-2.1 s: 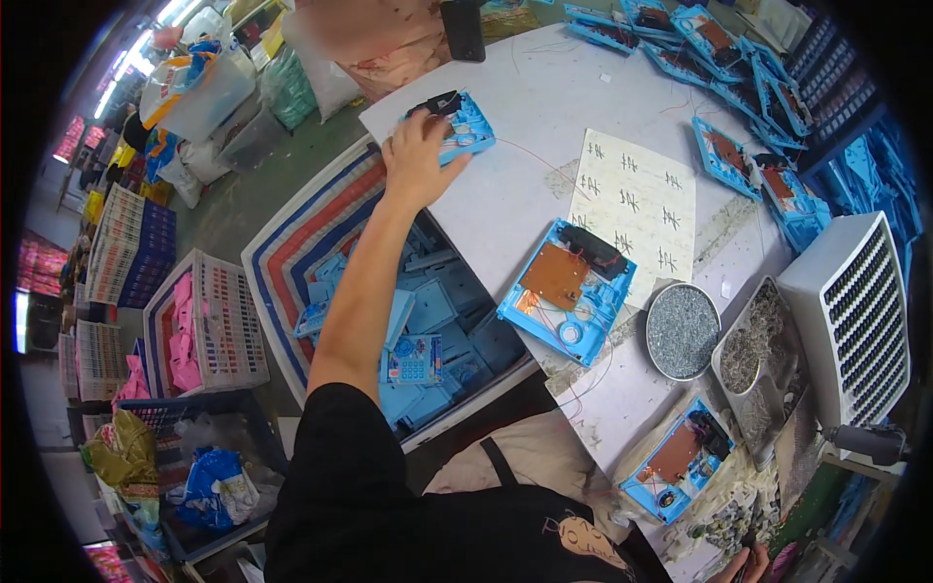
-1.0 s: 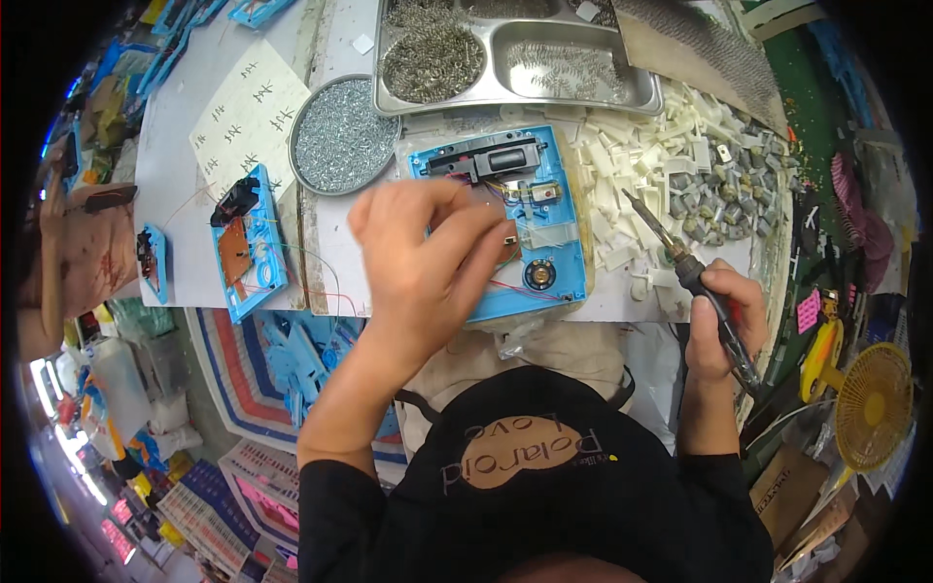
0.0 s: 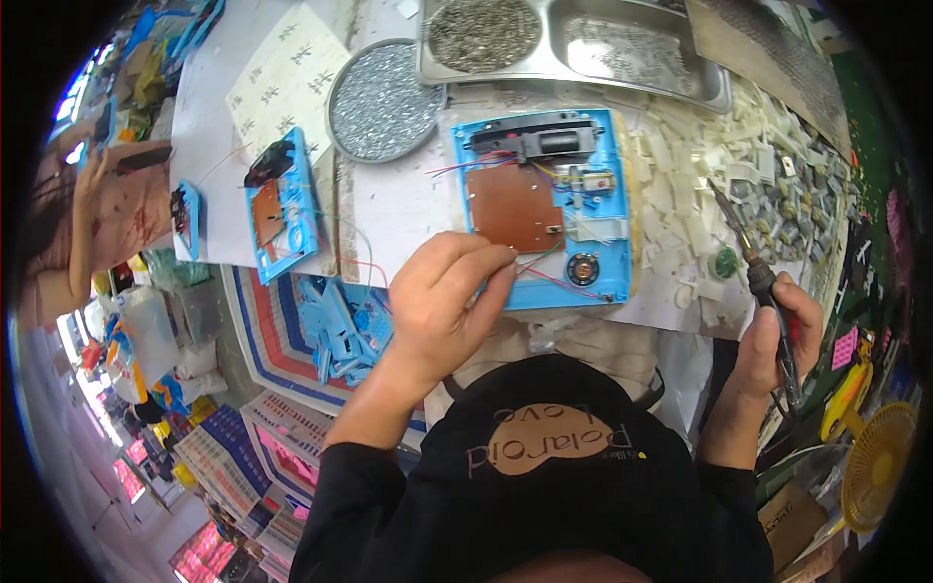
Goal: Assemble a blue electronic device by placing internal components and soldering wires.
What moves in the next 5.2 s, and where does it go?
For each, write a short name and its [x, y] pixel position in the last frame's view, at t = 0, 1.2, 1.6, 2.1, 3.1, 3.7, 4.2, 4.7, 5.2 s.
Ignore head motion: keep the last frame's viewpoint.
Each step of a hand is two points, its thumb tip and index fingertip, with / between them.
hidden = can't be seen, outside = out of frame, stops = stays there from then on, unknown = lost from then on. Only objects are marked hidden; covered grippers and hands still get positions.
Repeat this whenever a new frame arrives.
soldering iron: [762, 284] [634, 183] [714, 321] [681, 319] [697, 324] [686, 319] [695, 324] [717, 327] [722, 313]
left hand: [507, 271]/[510, 255] [581, 220]/[577, 210] [562, 252]/[571, 244] [564, 252]/[570, 241] [557, 256]/[573, 243] [562, 260]/[567, 254] [563, 261]/[565, 256] [564, 261]/[565, 254] [446, 191]/[443, 176]
right hand: [764, 310]/[781, 284] [611, 217]/[620, 165] [712, 342]/[729, 306] [672, 332]/[682, 309] [693, 343]/[705, 314] [676, 336]/[687, 309] [692, 343]/[704, 315] [720, 349]/[735, 320] [726, 337]/[738, 308]

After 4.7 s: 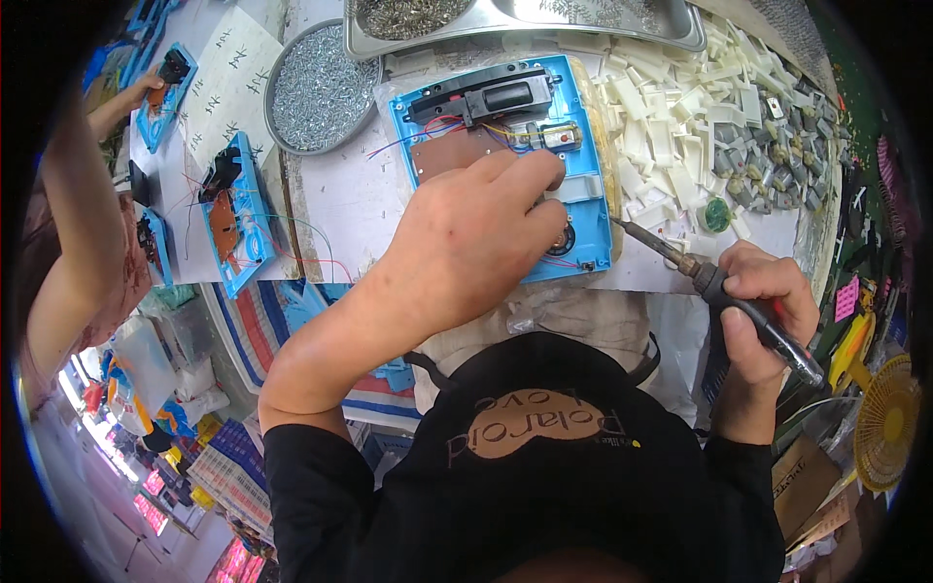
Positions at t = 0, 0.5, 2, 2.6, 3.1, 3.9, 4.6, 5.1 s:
soldering iron: [717, 290] [721, 274] [571, 99] [547, 102] [531, 90] [553, 100] [565, 93] [595, 109]
red and blue wire pair: [405, 140] [405, 153] [512, 131] [499, 141] [471, 140] [506, 150] [505, 136] [493, 136]
left hand: [536, 230]/[536, 222] [397, 171]/[390, 155] [510, 157]/[508, 145] [495, 158]/[487, 147] [474, 154]/[464, 145] [499, 159]/[489, 148] [492, 154]/[493, 140] [490, 147]/[482, 144]
right hand: [722, 315]/[736, 281] [728, 301]/[739, 268] [539, 147]/[546, 75] [527, 147]/[524, 72] [509, 117]/[488, 45] [522, 163]/[527, 78] [531, 139]/[537, 61] [561, 154]/[578, 84]

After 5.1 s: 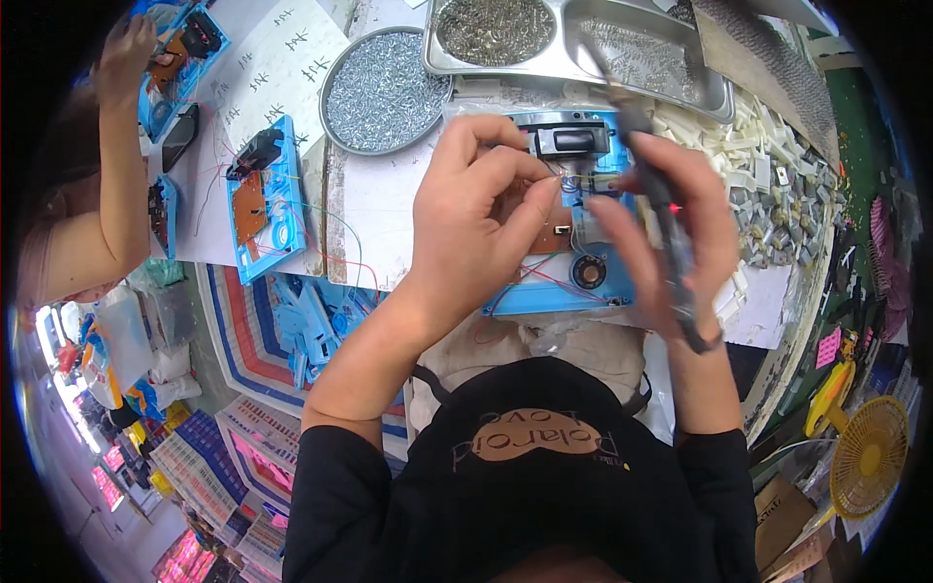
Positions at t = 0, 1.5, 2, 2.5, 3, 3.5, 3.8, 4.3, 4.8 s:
soldering iron: [649, 168] [657, 258] [680, 262] [663, 253] [656, 247] [656, 243] [697, 279] [876, 412] hidden
red and blue wire pair: [555, 173] [541, 170] [538, 172] [537, 170] [537, 171] [538, 170] [534, 168] [526, 166] [519, 165]
left hand: [547, 183]/[541, 178] [553, 169]/[542, 168] [550, 172]/[537, 167] [544, 171]/[533, 164] [544, 174]/[534, 166] [542, 170]/[535, 164] [539, 174]/[526, 167] [510, 161]/[498, 163] [514, 175]/[508, 158]
right hand: [610, 200]/[642, 145] [639, 264]/[653, 251] [662, 277]/[686, 259] [649, 263]/[667, 240] [644, 253]/[657, 233] [644, 254]/[660, 232] [685, 297]/[714, 272] [883, 390]/[883, 394] [836, 326]/[838, 299]

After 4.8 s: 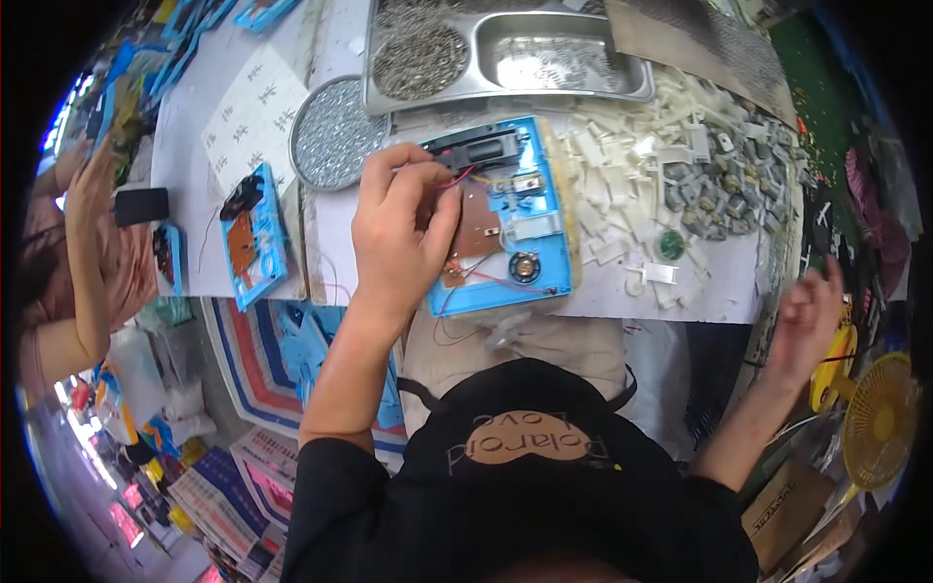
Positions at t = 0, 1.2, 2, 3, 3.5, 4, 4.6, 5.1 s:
left hand: [456, 189]/[446, 174] [475, 252]/[477, 242] [506, 257]/[523, 240] [478, 266]/[512, 242] [515, 219]/[530, 188] [521, 225]/[532, 188] stops
right hand: [823, 289]/[822, 262] [538, 267]/[541, 247] [540, 276]/[555, 267] [567, 233]/[569, 219] [554, 181]/[578, 179] [566, 171]/[584, 174] stops

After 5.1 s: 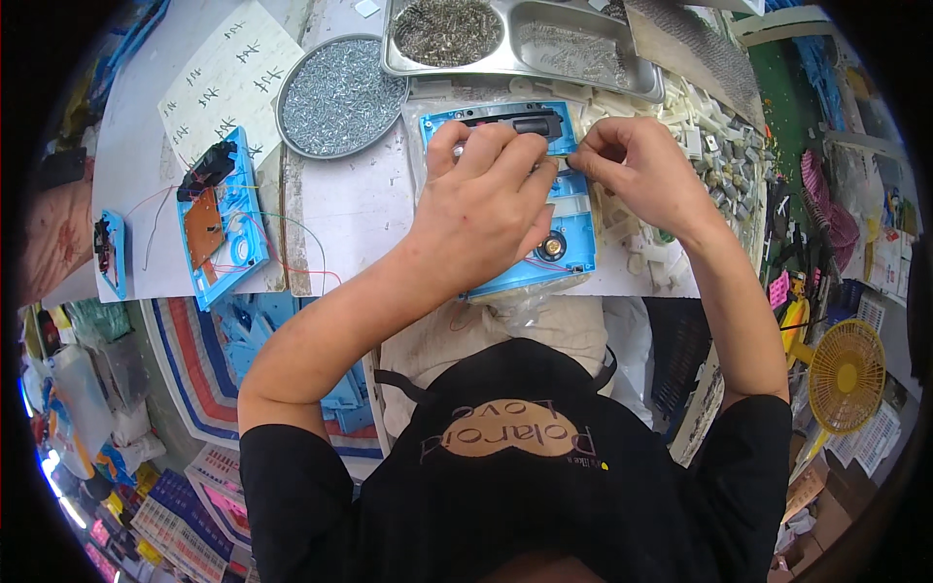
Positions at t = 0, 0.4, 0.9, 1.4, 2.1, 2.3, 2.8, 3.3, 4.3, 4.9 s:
blue plastic back cover: hidden hidden hidden hidden [803, 53] [798, 66] [719, 197] [527, 181] [502, 193] [505, 195]
left hand: [537, 208]/[551, 172] [523, 172]/[526, 158] [493, 151]/[491, 112] [487, 177]/[480, 146] [472, 189]/[465, 151] [504, 156]/[501, 116] [554, 197]/[520, 137] [496, 217]/[418, 123] [457, 222]/[419, 163] [448, 264]/[430, 206]
right hand: [574, 162]/[585, 166] [566, 179]/[568, 160] [617, 161]/[622, 125] [799, 100]/[807, 93] [779, 60]/[779, 60] unknown

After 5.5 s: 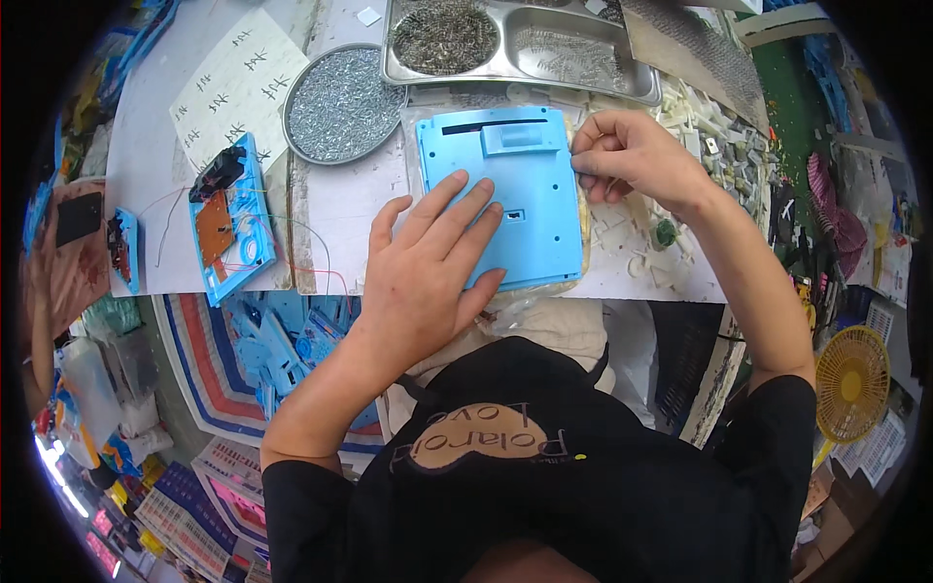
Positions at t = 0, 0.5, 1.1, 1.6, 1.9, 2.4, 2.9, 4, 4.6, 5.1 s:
left hand: [487, 273]/[494, 213] [495, 270]/[500, 214] [339, 123]/[326, 120] [336, 107]/[318, 120] [371, 129]/[353, 146] [418, 148]/[402, 165] [431, 149]/[407, 157] [342, 130]/[326, 126] [414, 186]/[412, 176] [540, 197]/[549, 185]
right hand: [573, 165]/[580, 162] [576, 136]/[584, 123] [363, 79]/[352, 69] [556, 101]/[552, 95] [558, 103]/[560, 104] [576, 109]/[574, 103] [541, 105]/[550, 104] [562, 72]/[566, 80] [349, 81]/[359, 71] [599, 193]/[608, 182]

